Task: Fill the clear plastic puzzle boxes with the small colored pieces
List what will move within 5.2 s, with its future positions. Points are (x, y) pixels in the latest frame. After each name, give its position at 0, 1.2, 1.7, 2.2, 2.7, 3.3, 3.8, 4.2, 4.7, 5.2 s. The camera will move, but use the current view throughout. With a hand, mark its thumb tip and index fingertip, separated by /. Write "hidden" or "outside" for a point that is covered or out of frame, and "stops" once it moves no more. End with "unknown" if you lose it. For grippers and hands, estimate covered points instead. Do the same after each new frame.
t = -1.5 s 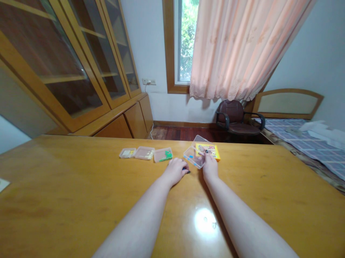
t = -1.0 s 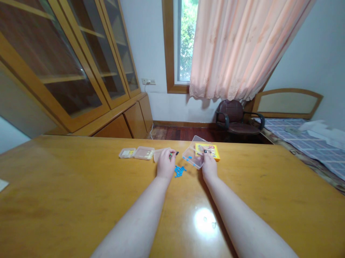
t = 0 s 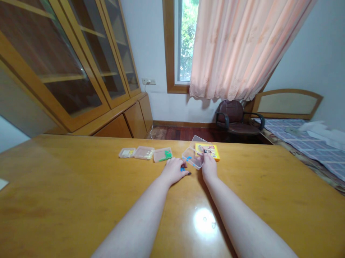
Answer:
left hand: (189, 172)/(186, 168) (179, 156)/(180, 156) (181, 160)/(183, 162) (183, 168)/(185, 166) (185, 167)/(185, 167) (181, 165)/(181, 164) (181, 164)/(181, 164) (181, 164)/(181, 164) (181, 164)/(181, 165) (177, 160)/(178, 161)

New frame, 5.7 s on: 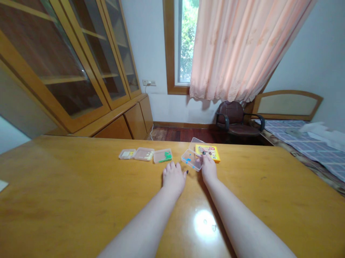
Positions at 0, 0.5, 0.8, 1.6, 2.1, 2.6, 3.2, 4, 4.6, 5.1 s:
left hand: (185, 172)/(178, 166) (195, 178)/(189, 165) (179, 161)/(182, 159) (190, 172)/(190, 171) (190, 173)/(190, 171) (181, 163)/(182, 163) (182, 159)/(184, 158) (184, 167)/(184, 166) stops

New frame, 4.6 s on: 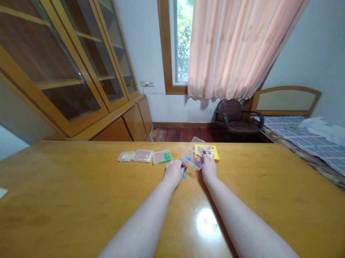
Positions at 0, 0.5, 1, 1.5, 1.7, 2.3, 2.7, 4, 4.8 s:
left hand: (184, 168)/(184, 167) (184, 168)/(184, 167) (183, 165)/(184, 164) (176, 157)/(178, 155) (185, 162)/(187, 160) (180, 163)/(180, 161) (185, 170)/(184, 169) stops

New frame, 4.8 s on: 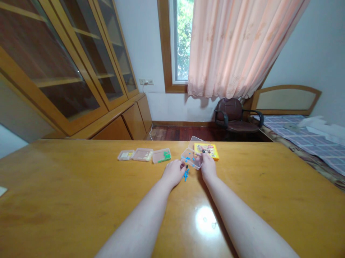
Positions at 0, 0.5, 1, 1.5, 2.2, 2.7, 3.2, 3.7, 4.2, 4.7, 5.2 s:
small blue piece: hidden hidden hidden hidden hidden hidden (174, 176) (174, 176) (178, 186) (184, 181) hidden
left hand: (186, 167)/(185, 167) (185, 170)/(185, 169) (186, 169)/(185, 168) (186, 169)/(185, 168) (184, 167)/(184, 167) (175, 157)/(178, 158) (168, 154)/(170, 152) (172, 155)/(174, 154) (176, 190)/(175, 182) (184, 186)/(182, 180) (184, 176)/(182, 179)

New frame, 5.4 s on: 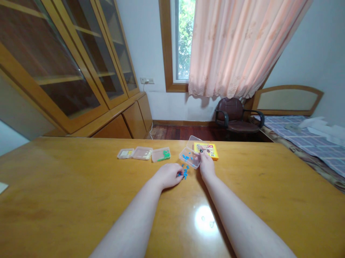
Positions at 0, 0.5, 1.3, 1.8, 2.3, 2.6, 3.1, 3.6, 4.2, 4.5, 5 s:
left hand: (183, 176)/(182, 177) (182, 176)/(183, 177) (176, 159)/(178, 155) (182, 168)/(183, 166) (179, 164)/(180, 165) (181, 168)/(179, 168) (180, 166)/(180, 167) (179, 166)/(178, 166) (176, 160)/(176, 161) (166, 152)/(168, 153) (182, 161)/(181, 161)

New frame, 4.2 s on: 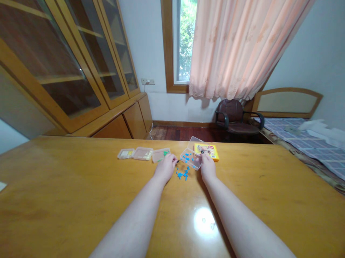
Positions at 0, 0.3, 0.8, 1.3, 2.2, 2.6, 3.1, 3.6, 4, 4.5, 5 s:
left hand: (176, 161)/(176, 162) (167, 153)/(168, 153) (182, 162)/(182, 162) (176, 159)/(178, 154) (185, 172)/(187, 171) (184, 172)/(185, 170) (183, 172)/(183, 170) (183, 171)/(183, 170) (183, 171)/(183, 169) (179, 165)/(179, 165) (174, 159)/(175, 159)

